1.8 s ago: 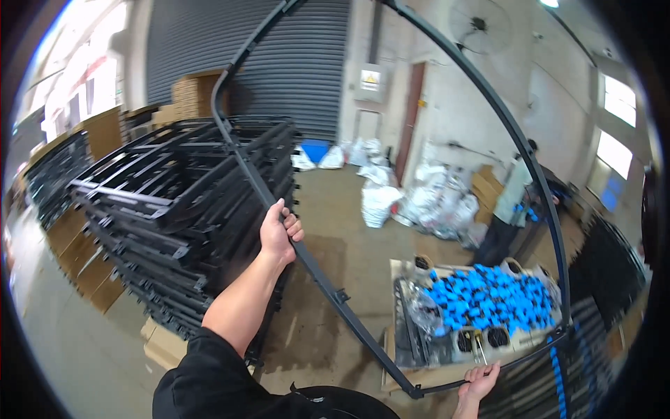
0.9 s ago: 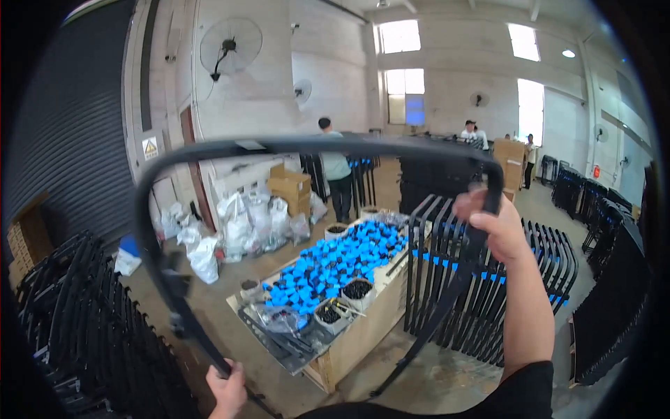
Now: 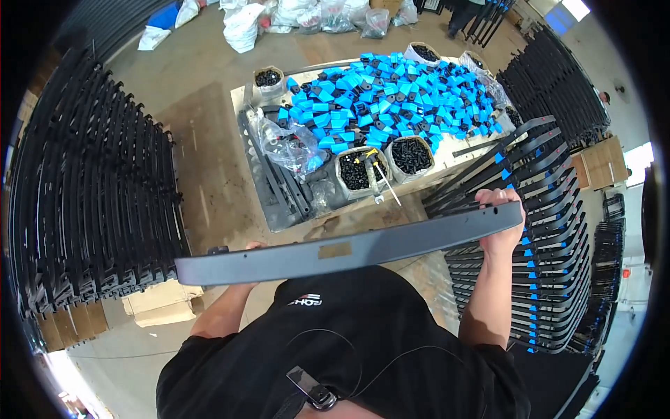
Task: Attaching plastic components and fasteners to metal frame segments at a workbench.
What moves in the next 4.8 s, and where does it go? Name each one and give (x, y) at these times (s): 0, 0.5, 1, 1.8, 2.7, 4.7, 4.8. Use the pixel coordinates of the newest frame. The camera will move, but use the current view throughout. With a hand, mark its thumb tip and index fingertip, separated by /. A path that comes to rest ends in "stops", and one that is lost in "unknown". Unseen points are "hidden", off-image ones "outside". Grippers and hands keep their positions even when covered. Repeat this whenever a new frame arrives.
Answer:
black metal loop frame: (351, 250) (384, 243) (406, 212) (394, 156) (380, 161) stops
left hand: (265, 253)/(263, 247) (302, 251)/(296, 249) (280, 282)/(281, 279) (288, 176)/(294, 185) (373, 142)/(349, 152) (346, 175)/(344, 174) (350, 176)/(345, 173)
right hand: (502, 191)/(500, 210) (480, 172)/(477, 177) (463, 171)/(466, 177) (450, 148)/(453, 140) (405, 155)/(400, 151) (454, 213)/(457, 216) (453, 217)/(456, 220)

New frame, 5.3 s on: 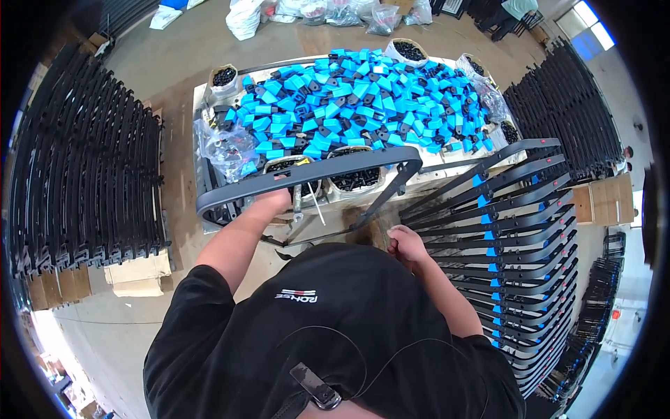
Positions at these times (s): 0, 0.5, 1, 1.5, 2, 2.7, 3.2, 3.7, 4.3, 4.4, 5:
black metal loop frame: (310, 173) (305, 171) (329, 167) stops
blue and black plastic latch: hidden hidden hidden hidden (393, 163) (441, 194) (407, 232) (408, 235) (408, 211) (408, 209) (406, 203)
blue and black plastic latch: hidden hidden hidden hidden (380, 171) (411, 199) (381, 237) (380, 237) (384, 226) stops
small black bolt: hidden hidden hidden hidden hidden hidden (431, 227) (424, 229) (415, 201) (411, 197) (402, 194)
left hand: (284, 190)/(282, 183) (281, 179)/(279, 180) (395, 208)/(389, 197) (347, 222)/(343, 225) (336, 234)/(337, 237) (425, 210)/(421, 190) (402, 233)/(398, 225) (401, 230)/(397, 222) (399, 215)/(395, 209) (398, 213)/(394, 207) (398, 212)/(392, 202)
right hand: (389, 231)/(390, 233) (412, 214)/(411, 217) (400, 192)/(406, 207) (381, 168)/(392, 154) (386, 176)/(392, 167) (416, 220)/(418, 191) (429, 216)/(421, 215) (424, 220)/(416, 225) (419, 198)/(411, 198) (415, 194)/(409, 195) (403, 188)/(401, 192)

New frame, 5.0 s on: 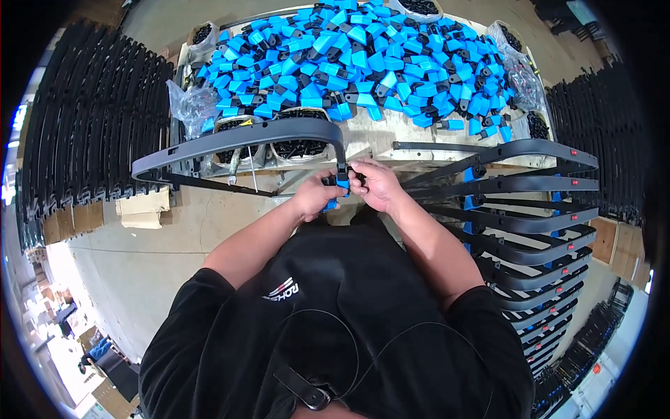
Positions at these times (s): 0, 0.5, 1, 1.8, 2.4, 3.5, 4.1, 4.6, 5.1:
blue and black plastic latch: (330, 201) (319, 188) (320, 189) (320, 189) (320, 194) (328, 195) (323, 192) (318, 190) (316, 193)
left hand: (346, 191)/(346, 177) (335, 192)/(327, 197) (342, 206)/(345, 193) (332, 168)/(336, 170) (333, 163)/(331, 174) (331, 162)/(333, 174) (334, 173)/(331, 172) (333, 164)/(332, 167) (336, 162)/(331, 176)
right hand: (355, 163)/(353, 167) (370, 162)/(351, 180) (361, 166)/(336, 176) (345, 171)/(356, 172) stops

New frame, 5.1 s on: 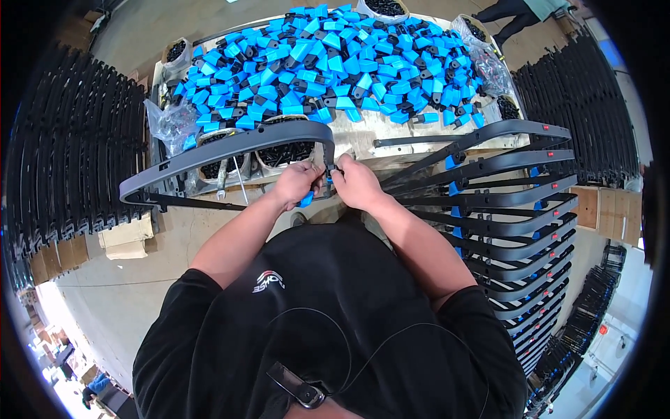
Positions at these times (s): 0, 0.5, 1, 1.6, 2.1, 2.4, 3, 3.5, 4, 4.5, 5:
blue and black plastic latch: (307, 198) (310, 201) (311, 202) (308, 196) (306, 202) (304, 204) (290, 224) (276, 245) (211, 265) (162, 240) (151, 227)
small black bolt: hidden hidden hidden hidden hidden hidden hidden (295, 205) (221, 211) (174, 215) (175, 206)
left hand: (323, 166)/(320, 180) (323, 166)/(323, 178) (323, 165)/(322, 179) (319, 168)/(321, 171) (316, 165)/(320, 174) (324, 168)/(323, 178) (328, 210)/(323, 194) (301, 190)/(305, 196) (230, 191)/(241, 196) (171, 217)/(177, 217) (170, 208)/(176, 211)
right hand: (336, 174)/(343, 169) (336, 174)/(344, 170) (336, 173)/(344, 169) (335, 173)/(344, 169) (336, 173)/(344, 169) (336, 172)/(344, 168) (334, 188)/(325, 186) (319, 190)/(309, 196) (245, 245)/(249, 244) (193, 225)/(199, 228) (177, 230)/(190, 218)

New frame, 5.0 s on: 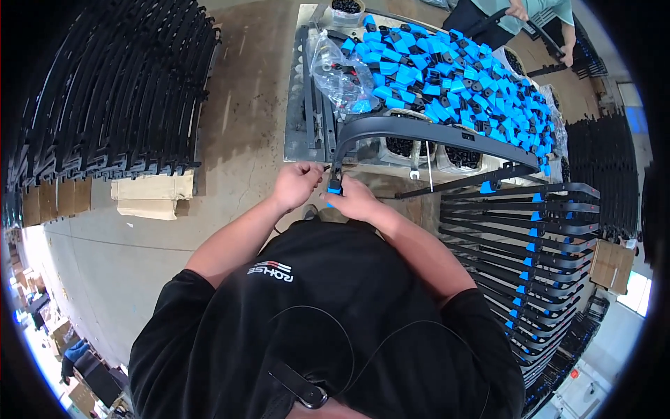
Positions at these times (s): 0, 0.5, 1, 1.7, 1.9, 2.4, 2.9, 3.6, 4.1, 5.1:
blue and black plastic latch: (335, 186) (337, 182) (339, 182) (345, 181) (346, 176) (346, 176) (343, 176) stops
left hand: (318, 170)/(321, 176) (325, 169)/(323, 171) (328, 168)/(327, 168) (329, 183)/(324, 169) (327, 187)/(326, 171) (346, 199)/(350, 187) (345, 189)/(342, 181) (332, 169)/(321, 173) stops
right hand: (325, 198)/(337, 189) (328, 190)/(341, 185) (328, 188)/(340, 182) (331, 187)/(336, 183) (347, 175)/(346, 175) (365, 168)/(340, 176) (351, 181)/(344, 181) (345, 172)/(344, 169) (349, 173)/(349, 166) (345, 163)/(344, 177)

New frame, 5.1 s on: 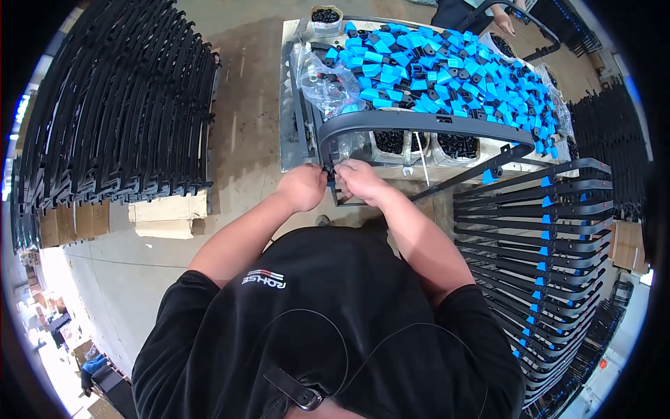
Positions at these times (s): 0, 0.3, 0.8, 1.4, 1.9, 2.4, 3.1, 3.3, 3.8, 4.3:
right hand: (337, 167)/(338, 181) (339, 173)/(340, 169) (338, 176)/(335, 168) (337, 176)/(335, 168) (336, 170)/(337, 178) (338, 161)/(340, 172) (339, 175)/(337, 170) (338, 173)/(338, 173) (337, 164)/(337, 180) (337, 167)/(338, 184)

